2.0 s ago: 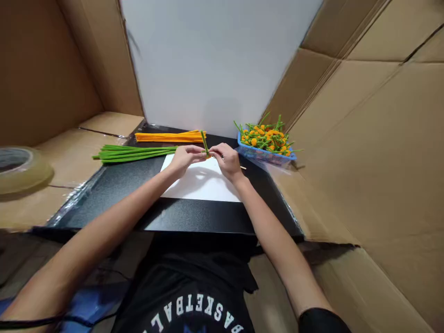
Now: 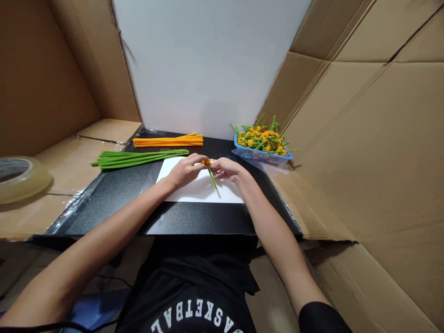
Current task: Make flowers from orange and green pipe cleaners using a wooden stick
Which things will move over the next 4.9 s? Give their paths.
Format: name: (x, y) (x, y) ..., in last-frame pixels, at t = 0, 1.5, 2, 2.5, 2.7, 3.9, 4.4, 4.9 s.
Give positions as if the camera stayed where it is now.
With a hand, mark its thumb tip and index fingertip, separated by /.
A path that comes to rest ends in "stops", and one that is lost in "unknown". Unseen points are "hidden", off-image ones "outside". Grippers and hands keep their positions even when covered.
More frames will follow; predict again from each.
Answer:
orange pipe cleaner flower with green stem: (210, 170) (208, 155) (209, 155) (208, 151) (207, 153) (208, 157) (205, 151) (204, 151)
left hand: (205, 166)/(210, 169) (207, 157)/(203, 156) (206, 153)/(202, 156) (207, 157)/(203, 154) (207, 157)/(201, 153) (208, 158)/(205, 157) (208, 158)/(202, 153) (207, 158)/(201, 152)
right hand: (209, 171)/(212, 167) (206, 157)/(205, 155) (206, 158)/(206, 155) (205, 154)/(205, 151) (204, 155)/(204, 152) (205, 157)/(205, 156) (201, 156)/(206, 155) (204, 151)/(204, 156)

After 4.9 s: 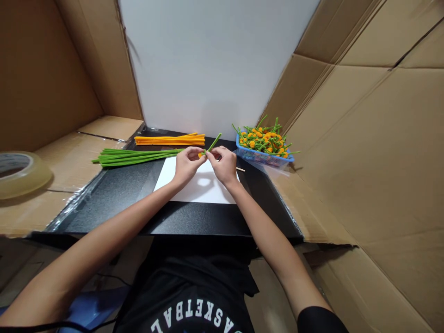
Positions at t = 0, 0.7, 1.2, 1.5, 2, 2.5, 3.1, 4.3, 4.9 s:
orange pipe cleaner flower with green stem: (207, 151) (207, 154) (208, 157) (195, 171) (201, 153) (203, 154) (204, 155) (203, 158) (200, 161)
left hand: (210, 158)/(203, 152) (207, 152)/(204, 153) (206, 160)/(206, 160) (195, 175)/(195, 174) (202, 153)/(201, 148) (204, 153)/(201, 148) (207, 154)/(204, 151) (206, 154)/(201, 150) (202, 149)/(203, 159)
right hand: (206, 151)/(206, 157) (207, 153)/(207, 155) (204, 158)/(205, 161) (192, 171)/(196, 174) (204, 156)/(204, 157) (205, 154)/(205, 157) (208, 155)/(207, 159) (204, 154)/(206, 155) (203, 164)/(203, 168)

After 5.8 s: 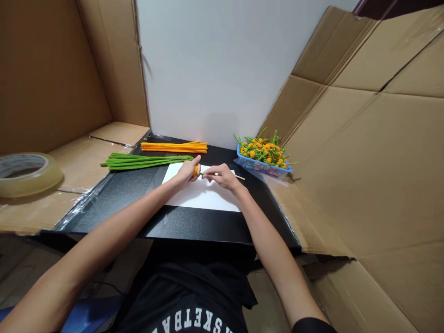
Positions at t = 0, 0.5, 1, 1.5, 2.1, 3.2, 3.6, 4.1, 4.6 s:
orange pipe cleaner flower with green stem: (199, 172) (199, 172) (198, 171) (202, 164) (205, 163) (267, 124) hidden hidden hidden
green pipe cleaner: hidden hidden hidden hidden hidden hidden hidden (155, 150) (159, 160)
left hand: (203, 153)/(198, 172) (200, 154)/(196, 172) (201, 153)/(199, 170) (204, 159)/(201, 161) (205, 162)/(201, 159) (178, 160)/(179, 153) (182, 158)/(182, 158) (193, 162)/(194, 164) (193, 165)/(194, 166)
right hand: (202, 176)/(202, 179) (202, 175)/(202, 179) (201, 174)/(199, 177) (206, 168)/(206, 169) (209, 166)/(207, 167) (269, 126)/(269, 125) (281, 127)/(273, 125) (196, 167)/(196, 166) (203, 167)/(201, 167)

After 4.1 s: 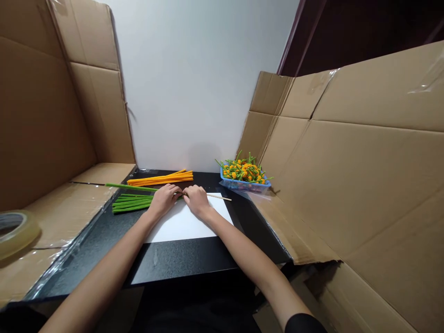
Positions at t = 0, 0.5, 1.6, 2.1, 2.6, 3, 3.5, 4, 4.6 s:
green pipe cleaner: (142, 189) (145, 198) (140, 187) stops
orange pipe cleaner: hidden hidden hidden hidden (175, 171) (205, 156) (190, 196) (199, 233) (161, 192)
orange pipe cleaner: hidden hidden hidden hidden (177, 170) (207, 156) (192, 196) (201, 233) (232, 212)
left hand: (180, 193)/(182, 193) (181, 195)/(182, 196) (165, 180)/(166, 180) (165, 179)/(164, 181) (152, 177)/(154, 181) (163, 178)/(162, 172) (193, 175)/(191, 178) (198, 185)/(194, 186) (153, 149)/(157, 149)
right hand: (183, 196)/(184, 195) (190, 195)/(188, 195) (183, 177)/(183, 177) (185, 177)/(184, 177) (196, 165)/(194, 166) (223, 175)/(223, 177) (196, 187)/(193, 195) (198, 188)/(197, 191) (223, 169)/(218, 164)

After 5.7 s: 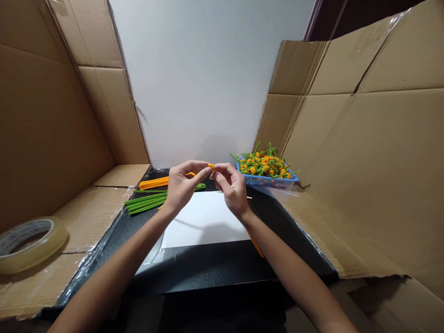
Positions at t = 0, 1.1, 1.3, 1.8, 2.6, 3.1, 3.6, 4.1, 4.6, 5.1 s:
orange pipe cleaner: (189, 174) (189, 179) (166, 193) (161, 198) (165, 202) (168, 205) (204, 189) (136, 235) (166, 195) (167, 196)
orange pipe cleaner: (255, 245) (217, 172) (216, 173) (227, 193) (216, 175) (213, 173) (279, 227) (264, 210) (261, 206) (243, 207)
left hand: (212, 169)/(210, 166) (215, 174)/(214, 173) (212, 177)/(216, 177) (207, 179)/(216, 175) (209, 179)/(213, 172) (208, 178)/(210, 172) (211, 181)/(217, 177) (211, 185)/(210, 184) (208, 188)/(212, 188) (207, 196)/(212, 194)
right hand: (215, 173)/(212, 170) (217, 170)/(214, 176) (217, 172)/(213, 176) (215, 172)/(212, 174) (212, 173)/(210, 176) (212, 174)/(208, 174) (215, 178)/(209, 180) (214, 181)/(210, 186) (214, 186)/(211, 189) (215, 194)/(213, 196)

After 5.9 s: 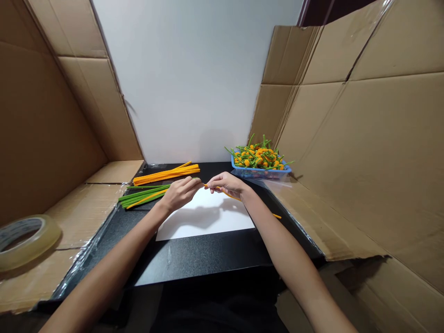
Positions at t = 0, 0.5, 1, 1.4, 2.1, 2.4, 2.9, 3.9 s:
orange pipe cleaner: (231, 195) (234, 199) (255, 204) (238, 182) (253, 209) (247, 204) (233, 204) (238, 192)

